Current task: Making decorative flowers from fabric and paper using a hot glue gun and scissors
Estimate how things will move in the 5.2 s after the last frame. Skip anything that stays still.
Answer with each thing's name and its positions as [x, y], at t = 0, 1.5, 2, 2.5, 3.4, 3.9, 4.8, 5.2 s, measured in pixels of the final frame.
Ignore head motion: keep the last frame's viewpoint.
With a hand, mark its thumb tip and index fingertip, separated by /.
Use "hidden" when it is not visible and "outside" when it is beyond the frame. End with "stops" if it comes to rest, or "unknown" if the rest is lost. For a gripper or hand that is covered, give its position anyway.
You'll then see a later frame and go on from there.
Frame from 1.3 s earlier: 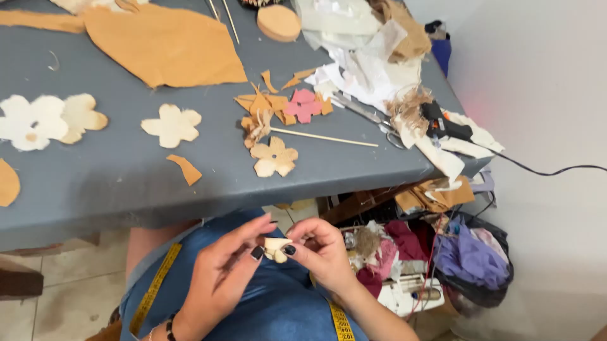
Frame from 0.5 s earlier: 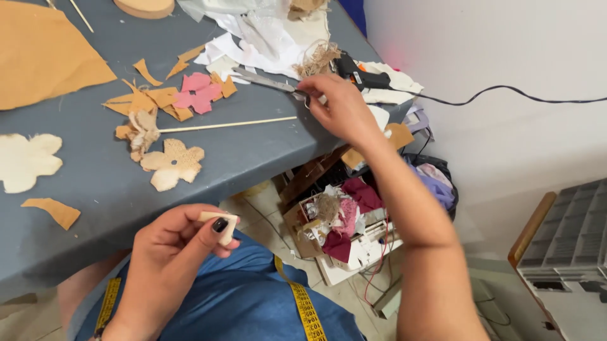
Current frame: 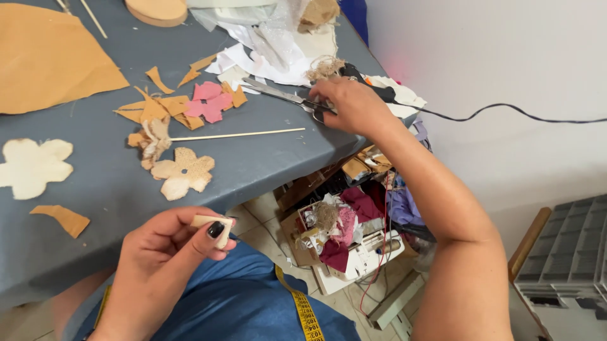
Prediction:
cream fabric flower cutout: [215, 228] [128, 30] [129, 35] [122, 61] [199, 207] [213, 273] [353, 167] [369, 124]
large metal scissors: [287, 98] [177, 51] [177, 50] [216, 52] [227, 73] stops
black hot glue gun: [365, 83] [365, 83] [365, 83] [365, 83] [365, 83] [365, 83] [357, 87] [383, 62]
left hand: [212, 230]/[222, 223] [146, 35]/[157, 30] [138, 36]/[148, 29] [120, 53]/[129, 46] [170, 260]/[117, 175] [204, 275]/[217, 246] [336, 154]/[340, 162] [350, 113]/[361, 114]
right hand: [328, 115]/[314, 98] [189, 108]/[213, 85] [197, 107]/[217, 89] [256, 82]/[258, 68] [207, 212]/[207, 193] [225, 260]/[221, 253] [383, 105]/[365, 79] [394, 85]/[390, 61]

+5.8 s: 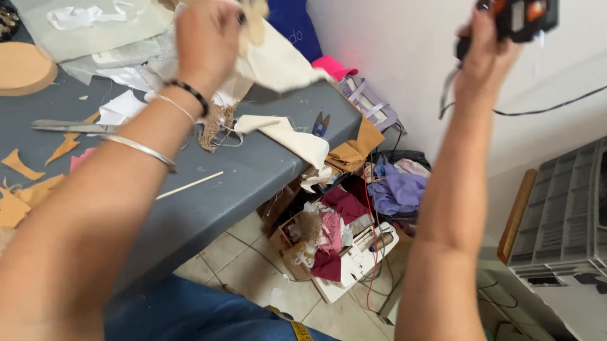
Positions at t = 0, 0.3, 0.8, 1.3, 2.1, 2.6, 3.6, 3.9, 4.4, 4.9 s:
cream fabric flower cutout: [252, 21] [265, 42] [284, 74] [300, 101] [303, 144] [302, 193] [301, 196] [303, 198] [303, 202] [301, 203]
black hot glue gun: [517, 19] [450, 58] [386, 112] [397, 131] [403, 209] [354, 226] stops
large cream fabric scrap: [272, 59] [276, 14] [215, 43] [178, 69] stops
narrow cream fabric strip: [291, 139] [291, 139] [291, 139] [313, 135] [228, 65] stops
left hand: [236, 24]/[250, 37] [233, 28]/[247, 39] [244, 76]/[258, 86] [282, 94]/[285, 92] [292, 149]/[299, 126] [283, 202]/[298, 180] [285, 215]/[301, 188] [283, 214]/[302, 185] [281, 212]/[301, 185] [273, 214]/[295, 186]
right hand: [473, 13]/[479, 14] [424, 70]/[451, 50] [362, 119]/[374, 106] [372, 132]/[386, 121] [379, 221]/[389, 183] [335, 244]/[349, 217] stops

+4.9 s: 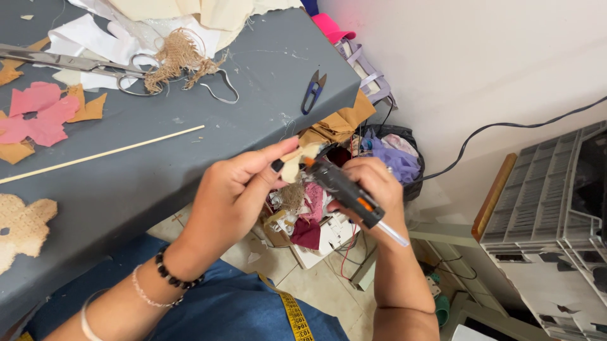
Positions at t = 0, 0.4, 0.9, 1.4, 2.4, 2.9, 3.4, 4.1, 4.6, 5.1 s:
cream fabric flower cutout: [297, 161] [182, 241] outside outside outside outside outside outside outside [93, 303]
black hot glue gun: [343, 190] [315, 54] [258, 60] stops
burlap flower on wooden skewer: hidden outside outside outside hidden outside outside [156, 295] [119, 280] [98, 277]
left hand: [266, 171]/[292, 141] [144, 271]/[163, 231] outside outside outside outside outside outside outside outside
right hand: [327, 207]/[345, 182] [325, 86]/[319, 56] [195, 60]/[180, 58] outside outside/[256, 337] outside outside/[93, 297] [149, 322]/[152, 244] outside/[78, 328] [135, 284]/[113, 263]

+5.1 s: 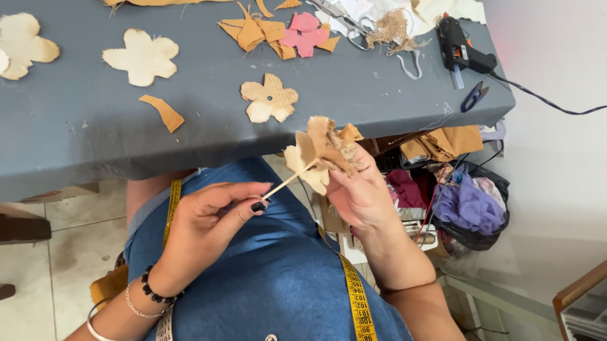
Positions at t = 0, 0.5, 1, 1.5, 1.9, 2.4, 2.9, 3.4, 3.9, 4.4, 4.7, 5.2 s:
cream fabric flower cutout: [306, 166] [303, 163] [304, 161] [279, 185] [301, 188] hidden hidden hidden hidden hidden hidden hidden
burlap flower on wooden skewer: [330, 147] [320, 157] [329, 163] [295, 168] [275, 180] [292, 202] [284, 196] [270, 180] [264, 182] [270, 181] [275, 194] [256, 220]
left hand: [261, 206]/[265, 193] [262, 209]/[275, 192] [189, 196]/[239, 177] [270, 207]/[273, 191] [262, 205]/[247, 216] [246, 208]/[255, 209] [254, 211]/[260, 189] [256, 211]/[263, 196] [257, 208]/[248, 221] [255, 203]/[239, 226] [250, 209]/[252, 216] [251, 222]/[261, 192]
right hand: [338, 166]/[330, 145] [339, 161]/[325, 143] [327, 176]/[323, 149] [317, 179]/[309, 163] [336, 178]/[331, 172] [286, 204]/[290, 184] [291, 195]/[292, 174] [292, 196]/[301, 170] [282, 195]/[286, 186] [280, 192]/[289, 180] [290, 193]/[294, 171] [311, 202]/[302, 183]

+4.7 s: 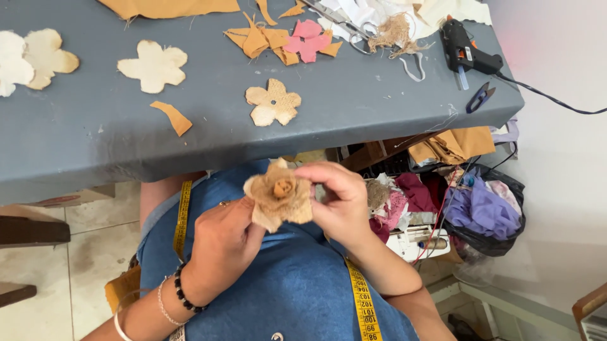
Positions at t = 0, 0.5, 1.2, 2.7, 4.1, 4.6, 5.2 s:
burlap flower on wooden skewer: [279, 194] [261, 219] [261, 150] [265, 210] [267, 193] [208, 139] [264, 192]
left hand: [255, 209]/[256, 216] [255, 221]/[265, 192] [270, 188]/[269, 167] [252, 216]/[254, 218] [250, 217]/[241, 230] [223, 175]/[242, 166] [238, 206]/[244, 202]
right hand: [293, 193]/[296, 171] [312, 201]/[304, 182] [277, 173]/[279, 172] [279, 216]/[282, 190] [291, 199]/[311, 163] [270, 163]/[261, 160] [264, 198]/[265, 174]

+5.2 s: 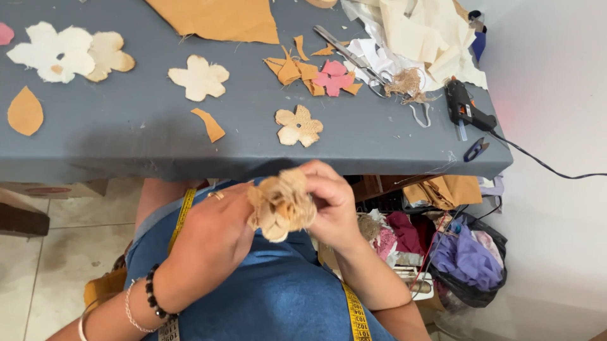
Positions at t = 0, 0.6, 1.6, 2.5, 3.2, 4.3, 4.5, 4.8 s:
burlap flower on wooden skewer: [282, 204] [284, 220] [233, 261] [224, 197] [236, 205] [239, 237] [235, 240] [234, 229]
left hand: [254, 214]/[260, 212] [252, 223]/[271, 207] [241, 258]/[243, 256] [245, 214]/[249, 208] [235, 216]/[234, 213] [250, 240]/[244, 226] [249, 242]/[245, 229] [246, 244]/[242, 231]
right hand: [283, 209]/[286, 187] [277, 233]/[277, 201] [260, 234]/[246, 215] [276, 208]/[279, 197] [267, 202]/[273, 190] [281, 216]/[267, 217] [267, 220]/[268, 220] [272, 205]/[271, 217]

